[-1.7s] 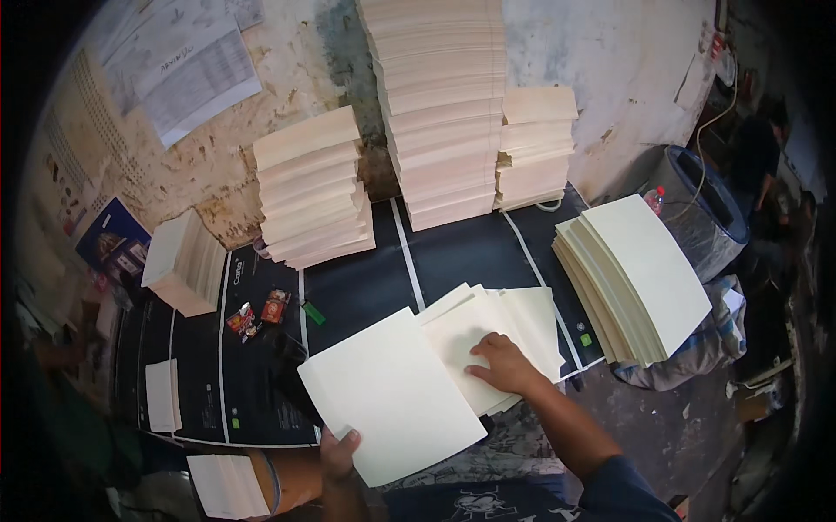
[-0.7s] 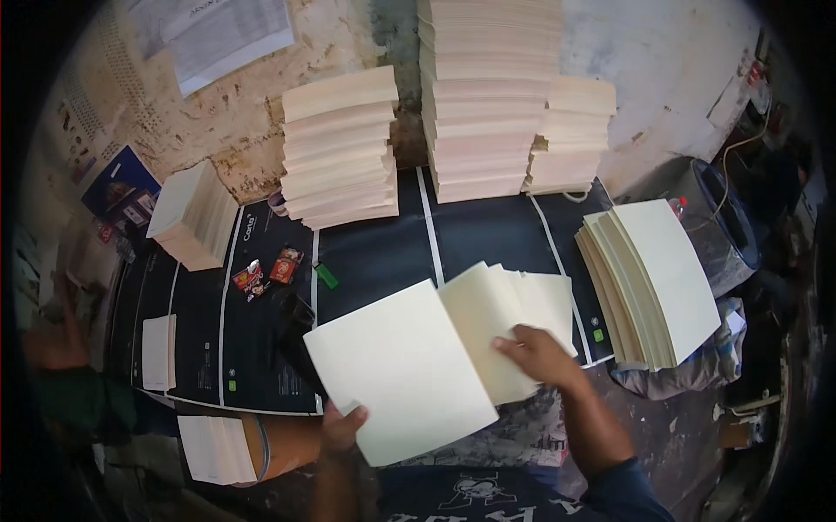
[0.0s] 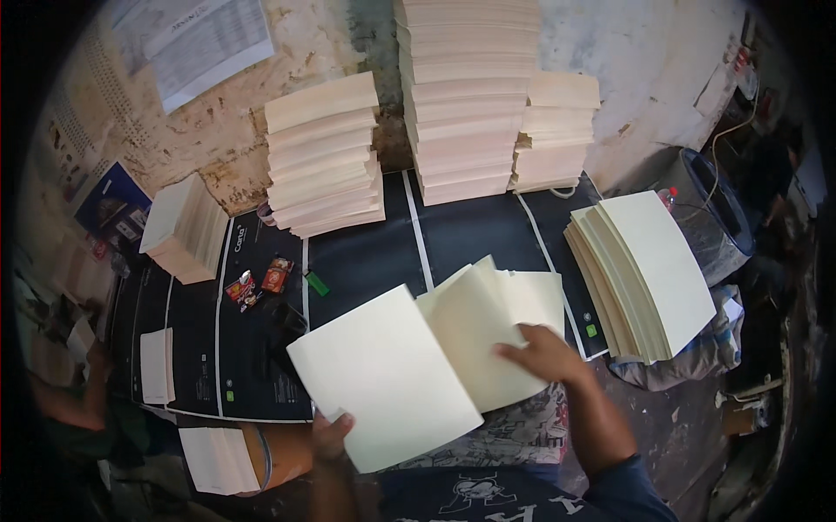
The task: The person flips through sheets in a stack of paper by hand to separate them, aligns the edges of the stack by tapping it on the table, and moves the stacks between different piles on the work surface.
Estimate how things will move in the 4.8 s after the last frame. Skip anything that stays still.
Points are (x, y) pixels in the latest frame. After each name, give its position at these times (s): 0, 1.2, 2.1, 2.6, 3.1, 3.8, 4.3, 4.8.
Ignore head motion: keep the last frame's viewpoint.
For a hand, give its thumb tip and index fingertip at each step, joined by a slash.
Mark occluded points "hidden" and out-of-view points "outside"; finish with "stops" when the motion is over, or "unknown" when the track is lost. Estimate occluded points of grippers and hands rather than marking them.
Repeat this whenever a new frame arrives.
stack of cream paper sheets: (384, 378) (408, 370) (388, 375) (401, 377) (383, 375) (388, 375) stops
right hand: (489, 352)/(508, 351) (473, 363)/(492, 354) (480, 360)/(494, 346) (456, 362)/(482, 360) outside/(427, 495) (486, 435)/(483, 393) (507, 420)/(504, 394) (492, 337)/(501, 355)

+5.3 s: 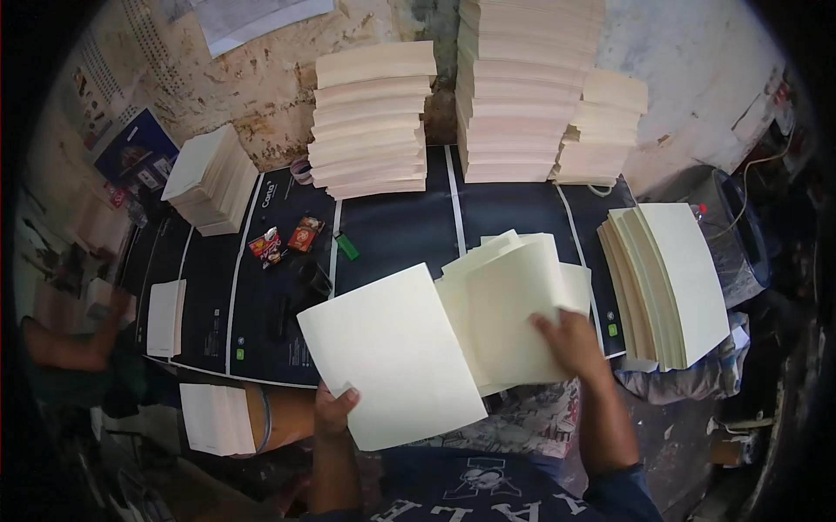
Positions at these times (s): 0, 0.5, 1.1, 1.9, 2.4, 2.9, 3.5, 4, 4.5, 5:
stack of cream paper sheets: (391, 356) (417, 354) (393, 352) (390, 351) (414, 354) (405, 351) (413, 353) (411, 345) (394, 348) (383, 349)
left hand: (360, 393)/(358, 359) (377, 389)/(375, 359) (365, 383)/(365, 352) (365, 382)/(362, 353) (375, 387)/(373, 357) (370, 383)/(368, 351) (371, 383)/(371, 356) (364, 377)/(366, 350) (352, 381)/(356, 353) (342, 384)/(342, 353)
right hand: (522, 320)/(530, 335) (478, 354)/(505, 347) (512, 331)/(518, 330) (524, 313)/(543, 315) (478, 349)/(502, 341) (514, 309)/(511, 285) (478, 345)/(498, 331) (474, 337)/(494, 322) (498, 324)/(504, 313) (621, 284)/(612, 298)

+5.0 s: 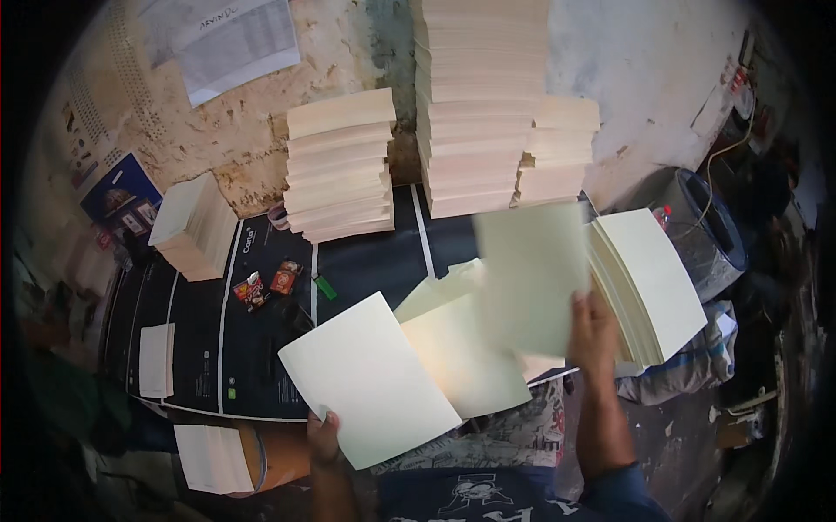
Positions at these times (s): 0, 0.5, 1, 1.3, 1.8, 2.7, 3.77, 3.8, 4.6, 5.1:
stack of cream paper sheets: (367, 380) (362, 381) (392, 371) (372, 373) (361, 375) (372, 374) (389, 371) (387, 369) (380, 373) (354, 374)
fanned pile of loose cream sheets: (470, 342) (486, 331) (502, 313) stops
left hand: (331, 413)/(329, 386) (327, 413)/(330, 381) (355, 406)/(352, 378) (343, 401)/(344, 373) (332, 405)/(329, 378) (335, 406)/(337, 380) (347, 405)/(344, 380) (346, 404)/(341, 380) (344, 404)/(344, 378) (314, 401)/(315, 376)
right hand: (583, 296)/(578, 311) (450, 361)/(448, 333) (455, 358)/(466, 340) (492, 333)/(513, 334) (472, 337)/(492, 307) (449, 353)/(466, 332) (443, 362)/(459, 346) (451, 355)/(468, 345) (445, 362)/(469, 354) (498, 315)/(491, 336)

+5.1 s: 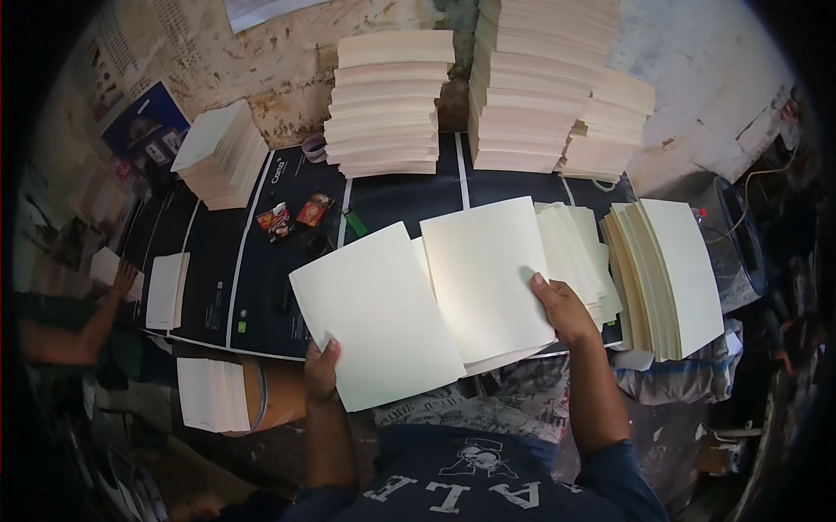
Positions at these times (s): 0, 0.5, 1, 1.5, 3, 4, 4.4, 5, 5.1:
stack of cream paper sheets: (376, 316) (373, 317) (404, 314) (405, 318) (364, 343) (433, 312) (416, 316) (441, 305) (444, 308)
left hand: (331, 340)/(334, 314) (344, 339)/(348, 312) (344, 338)/(350, 314) (358, 344)/(369, 311) (314, 368)/(328, 332) (385, 332)/(397, 308) (359, 339)/(380, 317) (394, 320)/(410, 303) (408, 320)/(424, 306)
right hand: (534, 274)/(521, 296) (520, 277)/(516, 277) (483, 302)/(506, 266) (451, 318)/(465, 290) (495, 308)/(494, 295) (485, 304)/(495, 309) (480, 301)/(492, 291) (496, 284)/(478, 293) (485, 296)/(480, 304)

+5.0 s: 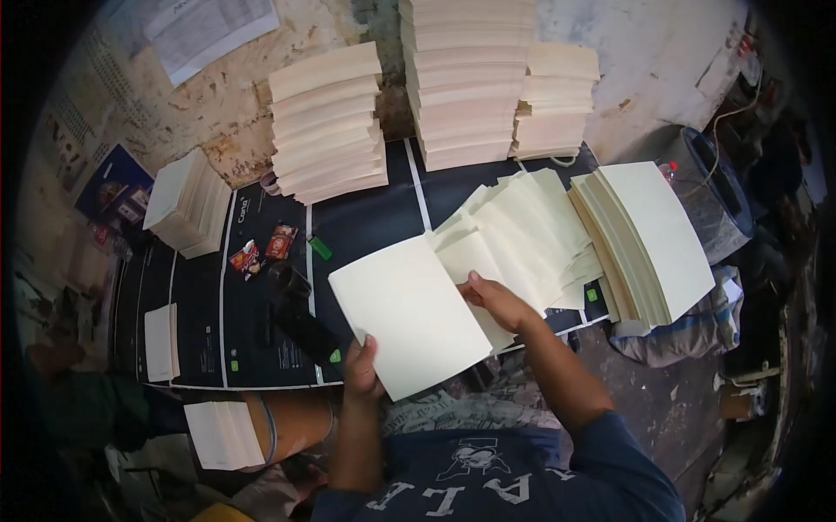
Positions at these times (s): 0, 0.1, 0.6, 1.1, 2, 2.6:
stack of cream paper sheets: (409, 315) (413, 317) (397, 317) (344, 332) (415, 311) (437, 311)
folded cream paper sheet: (477, 277) (470, 276) (464, 284) (443, 301) (478, 297) (452, 305)
left hand: (365, 338)/(380, 318) (378, 335)/(393, 318) (362, 340)/(368, 319) (293, 356)/(319, 323) (381, 326)/(381, 305) (410, 316)/(419, 294)
right hand: (460, 284)/(446, 295) (451, 297)/(451, 305) (472, 295)/(462, 295) (481, 288)/(469, 286) (478, 302)/(466, 301) (476, 295)/(472, 308)

